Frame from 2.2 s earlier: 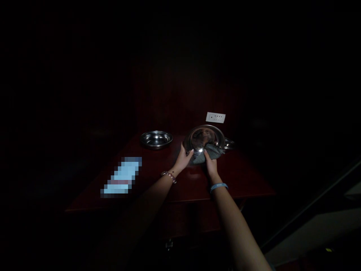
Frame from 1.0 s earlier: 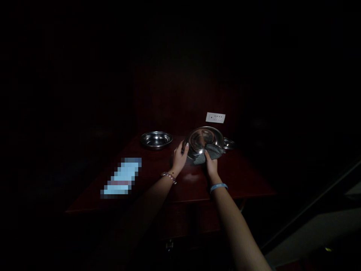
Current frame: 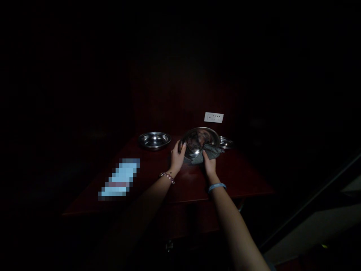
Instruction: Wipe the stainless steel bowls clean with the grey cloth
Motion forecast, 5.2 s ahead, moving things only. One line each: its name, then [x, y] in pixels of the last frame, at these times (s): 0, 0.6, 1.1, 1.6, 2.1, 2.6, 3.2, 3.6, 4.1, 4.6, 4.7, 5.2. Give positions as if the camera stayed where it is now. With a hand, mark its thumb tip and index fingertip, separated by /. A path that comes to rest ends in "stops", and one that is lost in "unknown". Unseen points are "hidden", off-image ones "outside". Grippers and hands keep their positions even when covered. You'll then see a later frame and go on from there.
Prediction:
left hand: [186, 145]/[184, 140] [197, 156]/[197, 152] [188, 147]/[186, 144] [196, 155]/[195, 153] [189, 147]/[185, 143] [195, 155]/[194, 154] [192, 151]/[189, 146] [194, 154]/[193, 152] [190, 149]/[189, 146] [192, 153]/[190, 149] [189, 150]/[187, 147] [197, 156]/[197, 153]

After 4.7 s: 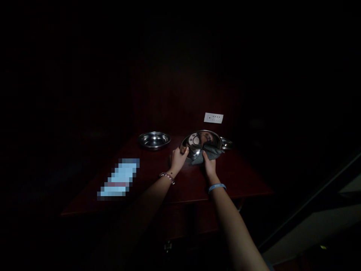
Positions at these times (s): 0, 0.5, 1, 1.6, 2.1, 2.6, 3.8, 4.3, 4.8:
left hand: [189, 150]/[187, 147] [196, 156]/[196, 154] [191, 151]/[192, 155] [197, 157]/[196, 153] [192, 151]/[192, 153] [193, 153]/[193, 152] [194, 153]/[194, 151] [191, 149]/[190, 148] [192, 150]/[191, 146]

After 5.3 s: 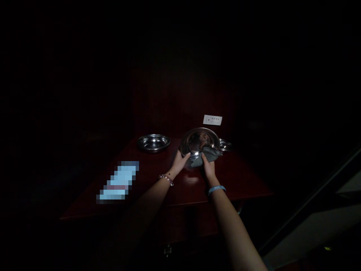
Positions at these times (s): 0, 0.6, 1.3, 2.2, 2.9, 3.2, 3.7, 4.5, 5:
left hand: [191, 152]/[188, 148] [189, 150]/[184, 144] [193, 153]/[192, 152] [195, 156]/[193, 154] [192, 153]/[190, 148] [195, 157]/[195, 153] [188, 149]/[188, 151] [195, 157]/[195, 155] [188, 149]/[188, 150]

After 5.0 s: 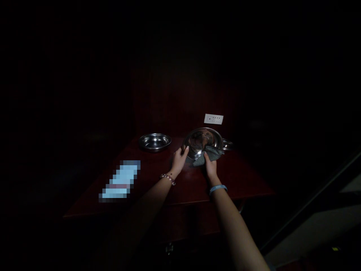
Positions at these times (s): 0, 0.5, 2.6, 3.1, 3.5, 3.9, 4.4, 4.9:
stainless steel bowl: [203, 142] [201, 141] [191, 147] [197, 151] [199, 154] [201, 157] stops
grey cloth: [207, 156] [206, 155] [212, 152] [195, 155] [196, 155] [199, 155] [202, 158] [212, 159]
left hand: [189, 148]/[189, 149] [194, 154]/[194, 151] [181, 147]/[184, 148] [181, 146]/[183, 144] [184, 147]/[188, 147] [186, 148]/[190, 149] [189, 149]/[194, 150] [189, 149]/[193, 151]
right hand: [205, 153]/[206, 150] [204, 154]/[205, 151] [210, 155]/[211, 148] [191, 166]/[189, 156] [187, 165]/[185, 156] [193, 157]/[193, 151] [192, 161]/[191, 154] [201, 167]/[206, 169]

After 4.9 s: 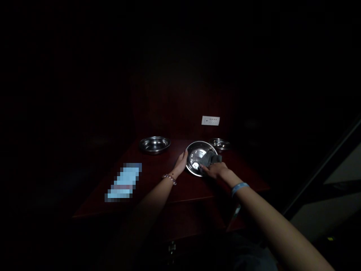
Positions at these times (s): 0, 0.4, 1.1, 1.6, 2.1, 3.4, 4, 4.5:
grey cloth: [210, 159] [200, 159] [207, 151] [196, 159] [210, 154] [213, 167] [212, 160] [222, 166]
left hand: [188, 150]/[191, 152] [188, 150]/[192, 152] [187, 150]/[192, 151] [186, 150]/[191, 152] [190, 150]/[193, 151] [191, 150]/[195, 151] [185, 153]/[188, 156] [185, 157]/[185, 159]
right hand: [200, 166]/[205, 168] [189, 165]/[188, 161] [198, 163]/[199, 155] [190, 172]/[188, 167] [200, 160]/[203, 154] [203, 176]/[203, 172] [220, 158]/[216, 158] [227, 166]/[223, 164]

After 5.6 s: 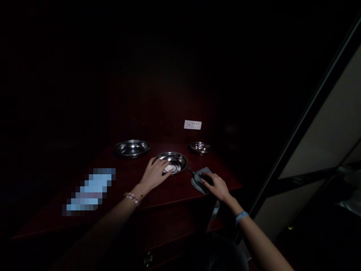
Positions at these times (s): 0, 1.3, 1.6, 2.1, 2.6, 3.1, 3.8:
left hand: [173, 171]/[174, 167] [199, 191]/[201, 183] stops
right hand: [201, 181]/[201, 174] [217, 165]/[214, 168] [205, 175]/[204, 174] [214, 168]/[213, 167] [201, 182]/[199, 175] [201, 180]/[199, 175] [201, 177]/[204, 178]

